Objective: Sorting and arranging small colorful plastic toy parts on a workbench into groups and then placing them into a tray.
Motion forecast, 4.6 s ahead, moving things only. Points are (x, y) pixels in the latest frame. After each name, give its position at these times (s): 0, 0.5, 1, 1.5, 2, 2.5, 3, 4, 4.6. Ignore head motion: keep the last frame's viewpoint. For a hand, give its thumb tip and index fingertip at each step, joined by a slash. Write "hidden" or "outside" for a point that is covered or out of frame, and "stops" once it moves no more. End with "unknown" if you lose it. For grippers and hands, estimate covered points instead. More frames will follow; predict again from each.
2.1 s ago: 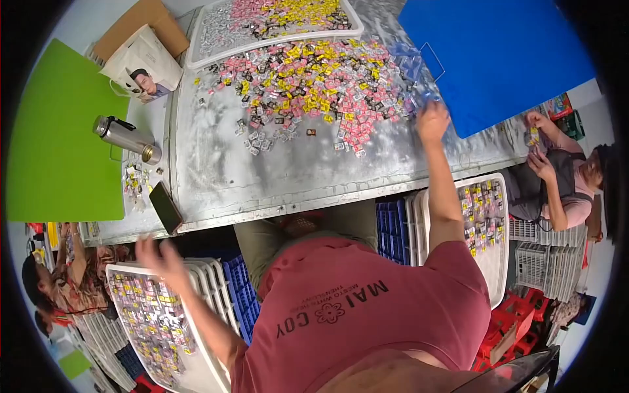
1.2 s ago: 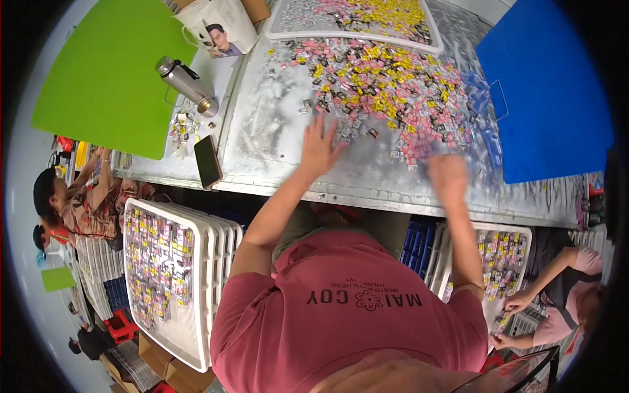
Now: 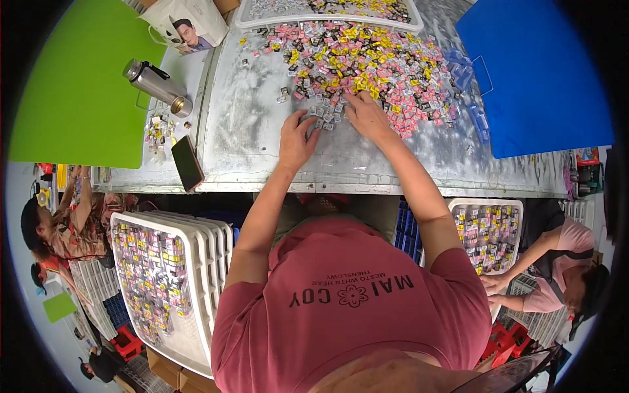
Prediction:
short pack of grey, black and pink toy parts: hidden hidden (356, 119) (358, 119) (354, 124) (342, 163) stops
left hand: (316, 131)/(314, 118) (314, 130)/(312, 119) (314, 130)/(312, 119) (324, 122)/(327, 108) (342, 130)/(345, 119) (336, 169)/(338, 156) (335, 169)/(335, 156) (305, 108)/(298, 87) (296, 136)/(297, 116)
right hand: (346, 110)/(346, 96) (369, 106)/(367, 94) (368, 120)/(367, 115) (358, 124)/(362, 111) (357, 132)/(357, 121) (349, 168)/(346, 158) (347, 168)/(345, 156) (316, 135)/(312, 109) (325, 131)/(319, 111)

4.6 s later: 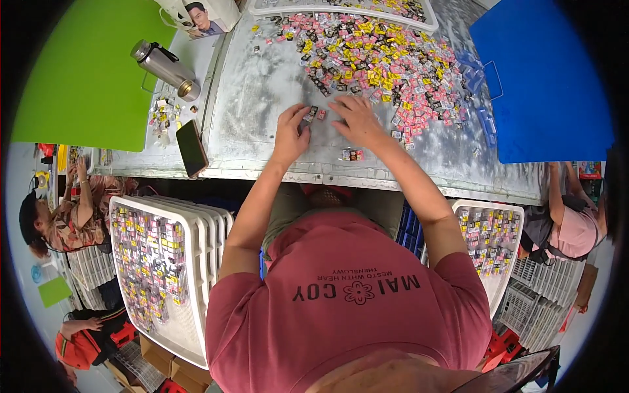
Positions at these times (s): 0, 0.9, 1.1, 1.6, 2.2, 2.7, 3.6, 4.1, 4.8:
row of black, pink and yellow toy parts: (313, 114) (312, 119) (313, 121) (314, 123) (313, 124) (320, 122) (320, 122) (327, 121) (328, 121)
left hand: (305, 126)/(307, 107) (304, 127)/(304, 111) (307, 130)/(307, 117) (312, 133)/(309, 113) (321, 130)/(317, 114) stops
right hand: (334, 123)/(330, 103) (322, 125)/(316, 111) (323, 126)/(317, 112) (332, 112)/(329, 97) (338, 119)/(334, 112) (377, 88)/(372, 80) (343, 114)/(343, 108) (345, 124)/(345, 115) (349, 126)/(343, 113)

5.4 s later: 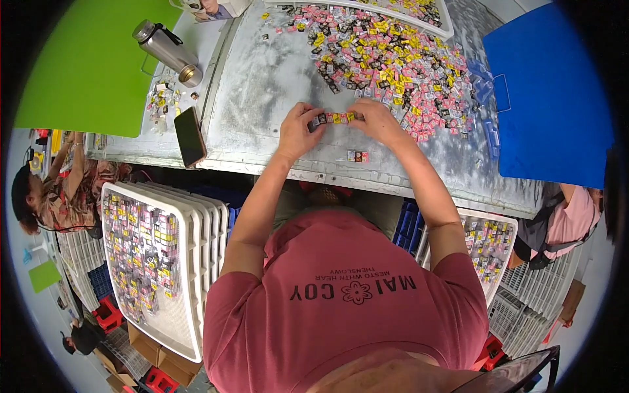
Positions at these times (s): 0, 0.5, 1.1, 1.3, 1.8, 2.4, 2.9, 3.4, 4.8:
short pack of grey, black and pink toy parts: (358, 156) (358, 156) (358, 156) (358, 156) (358, 156) (358, 156) (358, 156) (358, 150) (271, 88)
row of black, pink and yellow toy parts: (334, 118) (334, 118) (341, 118) (340, 118) (344, 126) (359, 166) (356, 163) (359, 160) (278, 92)
left hand: (323, 127)/(322, 112) (324, 126)/(323, 112) (322, 127)/(321, 113) (323, 124)/(323, 109) (328, 131)/(329, 120) (343, 170)/(343, 159) (339, 169)/(339, 157) (343, 196)/(352, 164) (277, 105)/(269, 81)
right hand: (352, 124)/(350, 113) (352, 85)/(352, 78) (361, 120)/(357, 103) (358, 125)/(349, 107) (354, 133)/(349, 119) (369, 171)/(368, 158) (370, 166)/(370, 160) (364, 184)/(363, 162) (486, 145)/(490, 145)

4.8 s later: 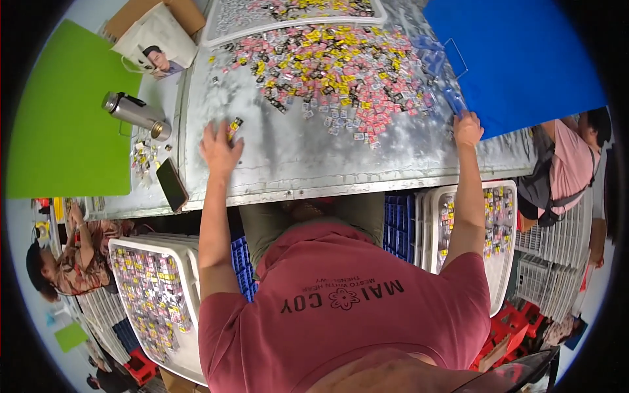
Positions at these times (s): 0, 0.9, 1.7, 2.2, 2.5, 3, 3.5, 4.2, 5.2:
left hand: (239, 141)/(225, 121) (298, 134)/(297, 114) (290, 139)/(288, 124) (292, 139)/(290, 127) (289, 143)/(288, 133) (296, 142)/(291, 130) (298, 136)/(293, 126) (287, 145)/(283, 131) (289, 130)/(291, 119)
right hand: (453, 113)/(458, 112) (438, 106)/(441, 110) (365, 126)/(363, 120) (334, 126)/(330, 118) (312, 135)/(307, 129) (307, 125)/(298, 120) (310, 127)/(308, 124) (310, 117)/(308, 111) (310, 131)/(308, 118)

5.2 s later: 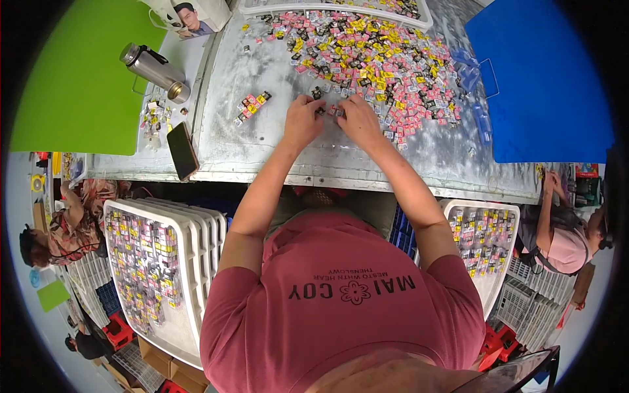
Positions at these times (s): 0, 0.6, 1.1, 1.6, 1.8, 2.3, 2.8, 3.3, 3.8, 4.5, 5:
short pack of black, pink and grey toy parts: (330, 110) (335, 122) (338, 127) (338, 126) (341, 134) (347, 155) stops
left hand: (319, 113)/(323, 103) (329, 126)/(335, 110) (327, 131)/(333, 116) (338, 129)/(338, 120) (339, 140)/(340, 130) (340, 163)/(344, 151) (335, 163)/(334, 156) (313, 140)/(310, 130) (322, 128)/(322, 115) (324, 127)/(322, 117) (320, 123)/(316, 114)
right hand: (340, 119)/(341, 106) (342, 126)/(340, 118) (355, 138)/(348, 128) (355, 136)/(350, 129) (358, 136)/(352, 127) (356, 161)/(354, 153) (354, 164)/(355, 156) (358, 162)/(356, 155) (338, 123)/(335, 118) (333, 112)/(327, 97) (338, 98)/(331, 89)

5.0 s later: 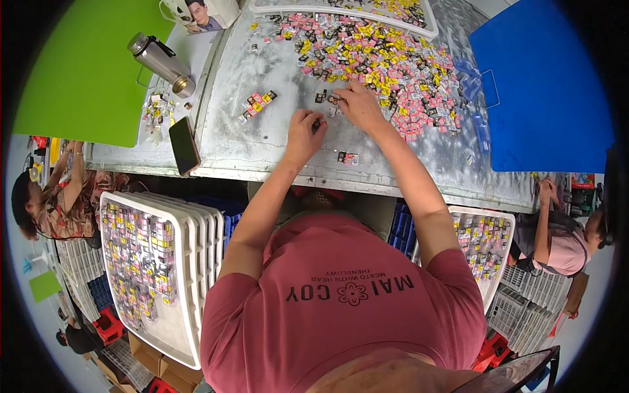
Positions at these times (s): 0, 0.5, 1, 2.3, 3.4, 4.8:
left hand: (323, 125)/(320, 116) (319, 123)/(314, 113) (322, 119)/(318, 104) (306, 131)/(304, 119) (298, 136)/(296, 120) (304, 129)/(301, 115)
right hand: (342, 101)/(335, 92) (334, 116)/(331, 114) (337, 113)/(334, 108) (326, 130)/(322, 121) (345, 127)/(342, 114) (359, 83)/(360, 77)

